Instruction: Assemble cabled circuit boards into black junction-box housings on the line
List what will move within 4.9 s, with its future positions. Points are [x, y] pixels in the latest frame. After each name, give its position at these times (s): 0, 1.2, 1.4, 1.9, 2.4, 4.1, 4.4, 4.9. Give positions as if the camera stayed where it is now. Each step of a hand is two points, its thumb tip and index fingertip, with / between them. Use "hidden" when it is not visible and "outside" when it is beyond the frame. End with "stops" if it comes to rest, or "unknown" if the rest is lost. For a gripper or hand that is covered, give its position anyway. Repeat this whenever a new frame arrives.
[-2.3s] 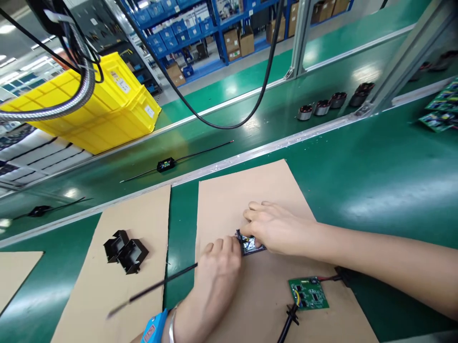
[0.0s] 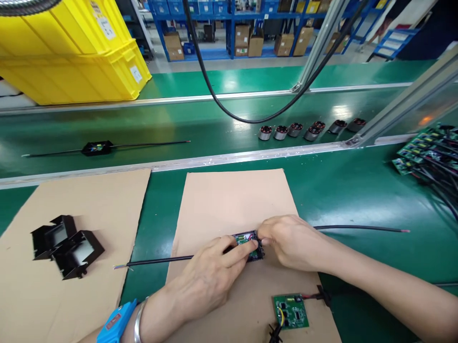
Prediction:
green circuit board with cables: [248, 246] [264, 237] [276, 245] [276, 245] [281, 298] [27, 172] stops
black junction-box housing: [249, 249] [265, 240] [275, 249] [277, 248] [280, 301] [26, 176] stops
green circuit board with cables: [291, 311] [291, 311] [291, 311] [291, 311] [291, 311] hidden [285, 300] [281, 305]
black junction-box housing: [54, 236] [54, 236] [54, 236] [54, 236] [54, 236] [111, 250] [115, 251] [203, 255]
black junction-box housing: [78, 254] [78, 254] [78, 254] [78, 254] [78, 254] [148, 263] [164, 238] [234, 237]
left hand: [224, 268]/[246, 263] [237, 266]/[258, 241] [235, 265]/[257, 236] [239, 268]/[262, 246] [207, 261]/[215, 251] [157, 279]/[154, 255] [162, 245]/[160, 252] [204, 267]/[211, 247]
right hand: [273, 241]/[271, 250] [274, 239]/[263, 242] [273, 236]/[263, 241] [272, 240]/[263, 241] [290, 234]/[289, 236] unknown

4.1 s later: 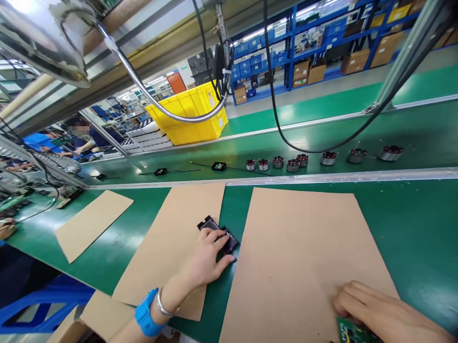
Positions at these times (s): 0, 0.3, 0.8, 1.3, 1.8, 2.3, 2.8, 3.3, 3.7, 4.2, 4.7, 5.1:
green circuit board with cables: hidden [356, 338] [350, 335] [352, 337] [315, 293] [296, 285] [295, 289] [293, 290] [293, 288] [292, 288] [299, 292] [306, 287]
black junction-box housing: [208, 227] [211, 228] [266, 249] [314, 289] [304, 279] [297, 292] [299, 293] [297, 292] [297, 290] [296, 291] [300, 295] [310, 289]
black junction-box housing: [228, 242] [238, 228] [292, 240] stops
left hand: [232, 255]/[230, 239] [236, 232]/[234, 238] [267, 258]/[273, 243] [318, 324]/[320, 304] [317, 302]/[314, 308] [289, 301]/[289, 272] [284, 296]/[292, 270] [277, 291]/[291, 272] [272, 282]/[280, 289] [265, 283]/[275, 278] [272, 276]/[279, 284] [294, 309]/[316, 304]

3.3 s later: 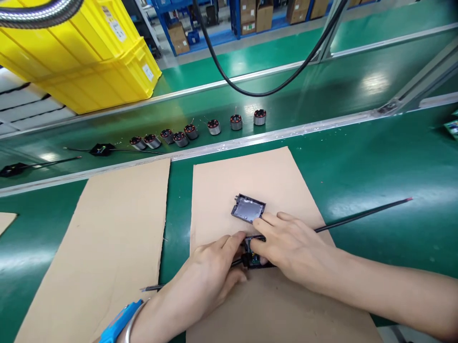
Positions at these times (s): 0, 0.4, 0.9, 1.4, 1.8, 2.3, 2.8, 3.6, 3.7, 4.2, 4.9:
green circuit board with cables: [254, 254] [257, 254] [257, 257] [261, 259] [266, 253] [262, 248] [261, 248] [264, 249] [265, 249] [266, 248] [270, 247]
black junction-box housing: [256, 260] [257, 258] [256, 259] [260, 261] [268, 254] [265, 250] [266, 250] [268, 251] stops
left hand: [237, 267]/[249, 243] [231, 261]/[241, 263] [226, 262]/[235, 252] [232, 253]/[240, 257] [254, 279]/[273, 265] [252, 269]/[268, 256] [253, 271]/[266, 262] [253, 271]/[266, 264] [251, 271]/[265, 263] [247, 272]/[268, 259] [246, 272]/[273, 259]
right hand: [264, 244]/[261, 250] [264, 243]/[261, 250] [259, 250]/[259, 248] [245, 252]/[247, 238] [298, 242]/[288, 239] [295, 238]/[296, 248] [294, 244]/[291, 258] [285, 248]/[295, 263] [286, 246]/[296, 260] [294, 242]/[289, 250] [293, 243]/[284, 244]

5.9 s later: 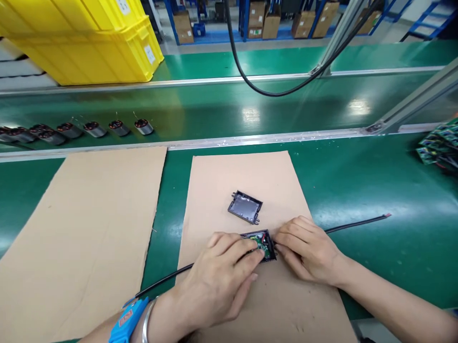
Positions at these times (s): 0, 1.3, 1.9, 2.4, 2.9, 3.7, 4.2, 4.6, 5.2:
green circuit board with cables: [260, 246] [284, 234] [74, 76] stops
black junction-box housing: [260, 248] [284, 238] [76, 81] stops
strip of cabled circuit boards: hidden hidden hidden outside outside hidden hidden [328, 300] [284, 267]
green circuit board with cables: hidden hidden hidden hidden hidden hidden hidden [339, 229] [288, 221]
left hand: [251, 271]/[265, 253] [191, 225]/[194, 232] [218, 164]/[216, 151] unknown
right hand: [283, 245]/[273, 243] [322, 211]/[313, 213] [261, 174]/[255, 172] outside outside outside unknown

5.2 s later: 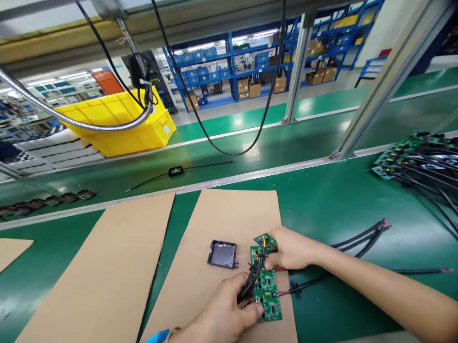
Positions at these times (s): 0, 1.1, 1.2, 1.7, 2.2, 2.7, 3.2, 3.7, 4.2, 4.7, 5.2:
strip of cabled circuit boards: [266, 286] [270, 292] [267, 292] [248, 285] stops
green circuit board with cables: [266, 243] [272, 279] [270, 271] [243, 244] [233, 225] [234, 235] [230, 221] [216, 236] [220, 258] [222, 252] [224, 250]
left hand: [266, 309]/[267, 292] [257, 307]/[258, 289] [259, 301]/[258, 290] [208, 285]/[212, 290] [214, 264]/[220, 234] [210, 264]/[218, 246] [210, 238]/[209, 227] [214, 237]/[215, 229] [214, 271]/[221, 251] [214, 267]/[222, 246] [215, 265]/[223, 245]
right hand: [270, 263]/[270, 260] [281, 279]/[276, 281] [278, 274]/[274, 273] [252, 256]/[261, 258] [246, 233]/[247, 235] [245, 250]/[246, 245] [241, 224]/[247, 234] [230, 229]/[225, 227] [231, 255]/[226, 256] [233, 245]/[229, 250] [232, 243]/[233, 250]

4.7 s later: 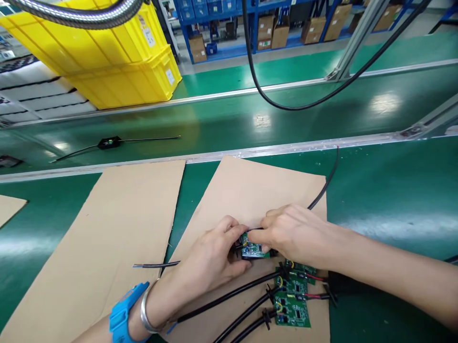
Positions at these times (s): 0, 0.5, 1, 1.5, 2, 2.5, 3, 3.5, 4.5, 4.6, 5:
black junction-box housing: [255, 251] [258, 249] [255, 249] [248, 247] [250, 250] [252, 250] [253, 247] [254, 242] [256, 239] [254, 239] [256, 247]
green circuit board with cables: [253, 246] [257, 244] [253, 246] [247, 244] [248, 246] [250, 245] [252, 245] [253, 240] [255, 235] [253, 234] [255, 243]
left hand: [243, 263]/[251, 237] [243, 259]/[253, 235] [242, 258]/[253, 234] [245, 256]/[250, 236] [241, 258]/[249, 234] [246, 261]/[250, 234] [243, 248]/[236, 264] [236, 245]/[242, 251] [235, 243]/[243, 238] [236, 244]/[244, 235] [242, 240]/[245, 245]
right hand: [268, 239]/[263, 244] [270, 238]/[271, 247] [264, 239]/[260, 242] [255, 238]/[254, 238] [253, 244]/[252, 237] [257, 244]/[256, 240] [258, 242]/[257, 241] [260, 238]/[254, 239] [261, 238]/[252, 240] [261, 238]/[253, 241] [247, 243]/[252, 229]

